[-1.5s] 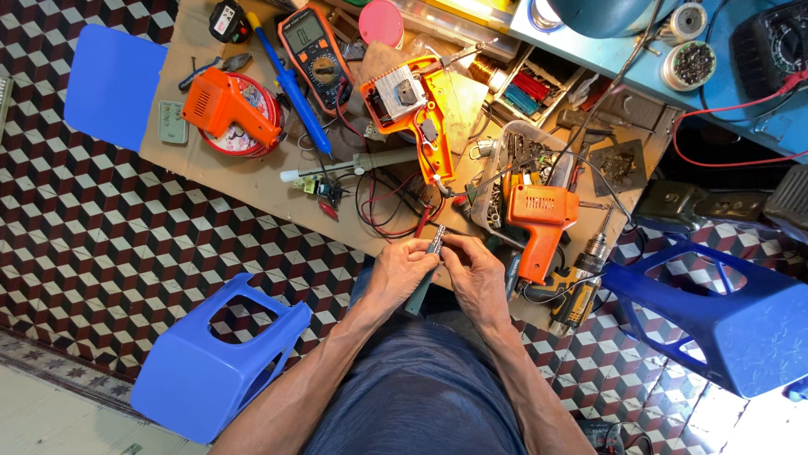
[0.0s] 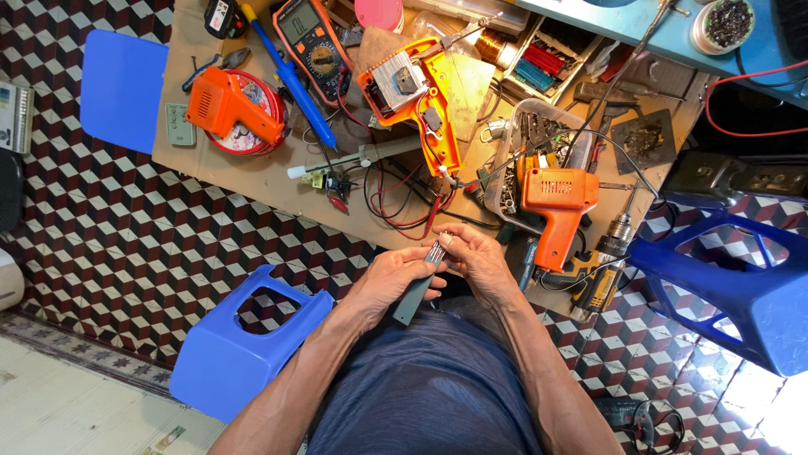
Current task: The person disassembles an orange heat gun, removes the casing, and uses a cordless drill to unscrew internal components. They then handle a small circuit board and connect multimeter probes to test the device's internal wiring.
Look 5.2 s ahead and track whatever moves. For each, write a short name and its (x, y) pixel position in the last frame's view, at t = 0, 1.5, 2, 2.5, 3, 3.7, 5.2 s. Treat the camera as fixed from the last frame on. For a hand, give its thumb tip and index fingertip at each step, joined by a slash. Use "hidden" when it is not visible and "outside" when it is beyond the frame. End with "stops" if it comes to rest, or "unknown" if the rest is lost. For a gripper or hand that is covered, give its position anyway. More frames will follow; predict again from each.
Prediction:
dark green drill bit case: (418, 288) (433, 256) (432, 250) (432, 247) (433, 251) (404, 274) (421, 271)
left hand: (429, 264)/(437, 248) (431, 251)/(435, 253) (436, 251)/(435, 252) (434, 248)/(436, 250) (434, 253)/(434, 253) (432, 262)/(438, 262) (454, 258)/(457, 256)
right hand: (446, 236)/(436, 231) (451, 240)/(452, 231) (448, 241)/(449, 232) (444, 249)/(446, 233) (444, 250)/(444, 240) (453, 263)/(452, 256) (465, 266)/(464, 254)

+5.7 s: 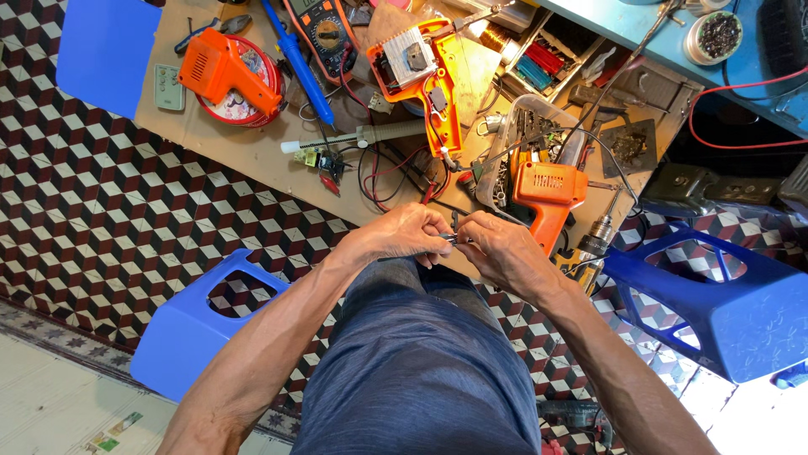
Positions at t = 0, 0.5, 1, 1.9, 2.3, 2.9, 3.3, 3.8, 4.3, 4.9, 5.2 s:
dark green drill bit case: (417, 252) (412, 252) (402, 272) (402, 272) (405, 271) (406, 271) (421, 248) (427, 271) (428, 263) (279, 175) (193, 115)
small thin drill bit: hidden hidden hidden hidden hidden hidden hidden hidden hidden (383, 131) (377, 169)
left hand: (448, 247)/(448, 242) (445, 239)/(447, 235) (428, 242)/(431, 242) (422, 240)/(427, 246) (421, 237)/(428, 240) (425, 241)/(427, 238) (430, 243)/(429, 241) (444, 250)/(454, 245) (436, 268)/(438, 272) (291, 174)/(294, 164) (180, 106)/(178, 102)
right hand: (459, 251)/(464, 240) (460, 242)/(458, 229) (440, 238)/(438, 218) (444, 225)/(435, 211) (447, 229)/(435, 228) (441, 232)/(433, 233) (442, 235)/(437, 238) (479, 217)/(471, 220) (459, 235)/(452, 237) (417, 140)/(413, 141) (406, 145)/(403, 149)

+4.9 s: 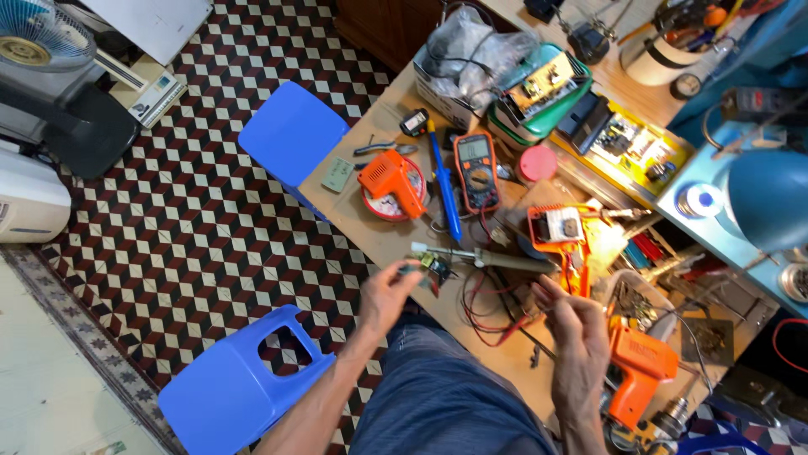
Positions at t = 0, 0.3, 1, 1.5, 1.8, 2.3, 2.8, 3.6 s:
dark green drill bit case: (403, 272) (346, 199) (383, 228) (395, 234) (403, 231) stops
yellow and black cordless drill: (654, 439) (654, 439) (654, 439) (654, 439) (654, 439) (654, 439) outside outside
small thin drill bit: (530, 286) (503, 305) (464, 295) (523, 335) (562, 362) (635, 413) (587, 424) hidden
left hand: (418, 278)/(419, 267) (343, 192)/(339, 186) (385, 233)/(387, 225) (389, 229)/(392, 218) (481, 304)/(484, 323) (620, 401)/(615, 407) (587, 420)/(575, 420) (527, 369)/(518, 371)
right hand: (563, 306)/(554, 302) (539, 298)/(531, 297) (494, 297)/(488, 296) (494, 322)/(491, 320) (550, 351)/(555, 345) outside (615, 439)/(603, 438) outside

